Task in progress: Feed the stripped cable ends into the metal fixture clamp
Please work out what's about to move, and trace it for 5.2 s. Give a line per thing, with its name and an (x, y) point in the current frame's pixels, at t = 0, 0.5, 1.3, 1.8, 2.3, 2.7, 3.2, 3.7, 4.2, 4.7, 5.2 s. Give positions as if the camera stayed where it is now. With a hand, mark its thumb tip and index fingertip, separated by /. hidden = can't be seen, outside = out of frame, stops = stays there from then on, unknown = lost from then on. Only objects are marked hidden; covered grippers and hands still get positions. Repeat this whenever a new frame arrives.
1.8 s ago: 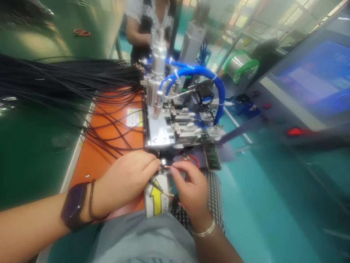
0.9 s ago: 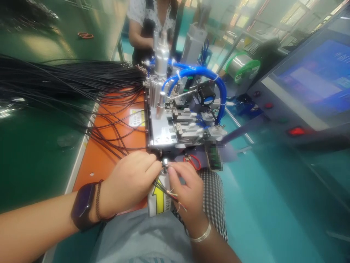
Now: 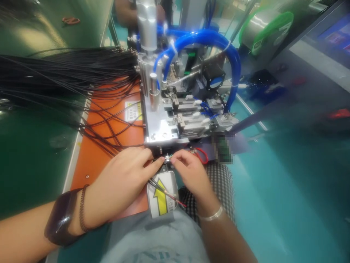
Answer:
bunch of black cables with stripped ends: (110, 145) (111, 145) (110, 145) (110, 145) (111, 145) (110, 145) (109, 147) (109, 151) (100, 148) (100, 140) (94, 149)
left hand: (153, 169)/(165, 160) (151, 171)/(163, 161) (148, 171)/(168, 160) (146, 170)/(167, 160) (147, 173)/(167, 160) (151, 168)/(166, 160) (148, 168)/(156, 164) (141, 180)/(150, 166) (141, 176)/(146, 175) (142, 166)/(149, 162) (148, 169)/(149, 171)
right hand: (173, 159)/(172, 163) (172, 159)/(173, 163) (172, 155)/(171, 157) (173, 157)/(171, 158) (173, 157)/(171, 159) (171, 155)/(169, 158) (171, 155)/(170, 158) (174, 158)/(169, 161) (170, 197)/(159, 198) (169, 173)/(164, 172) (162, 178)/(157, 175)

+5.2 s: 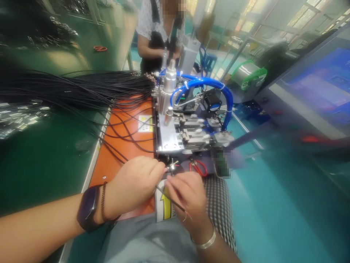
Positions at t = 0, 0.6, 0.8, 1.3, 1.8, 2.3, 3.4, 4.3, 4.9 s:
left hand: (157, 174)/(159, 176) (159, 179)/(161, 176) (158, 173)/(169, 163) (158, 175)/(171, 167) (155, 176)/(172, 168) (159, 174)/(169, 169) (147, 180)/(152, 178) (159, 177)/(165, 175) (164, 174)/(158, 180)
right hand: (170, 182)/(167, 179) (176, 169)/(170, 168) (177, 165)/(174, 167) (177, 167)/(177, 171) (178, 164)/(176, 165) (177, 164)/(174, 160) (176, 204)/(166, 210) (178, 175)/(178, 171) (176, 174)/(172, 179)

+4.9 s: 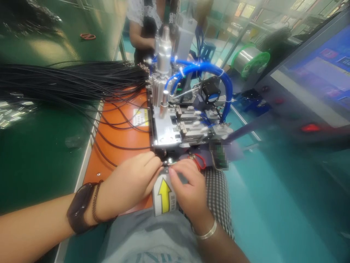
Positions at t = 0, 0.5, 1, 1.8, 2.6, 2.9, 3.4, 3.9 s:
left hand: (160, 169)/(155, 176) (155, 168)/(168, 160) (155, 169)/(168, 162) (154, 178)/(171, 162) (148, 184)/(171, 160) (148, 182)/(171, 160) (158, 168)/(165, 163) (146, 172)/(151, 175)
right hand: (173, 169)/(169, 174) (174, 159)/(172, 164) (175, 161)/(173, 165) (174, 162)/(175, 165) (176, 159)/(175, 160) (173, 158)/(173, 163) (174, 157)/(172, 157) (175, 159)/(174, 160)

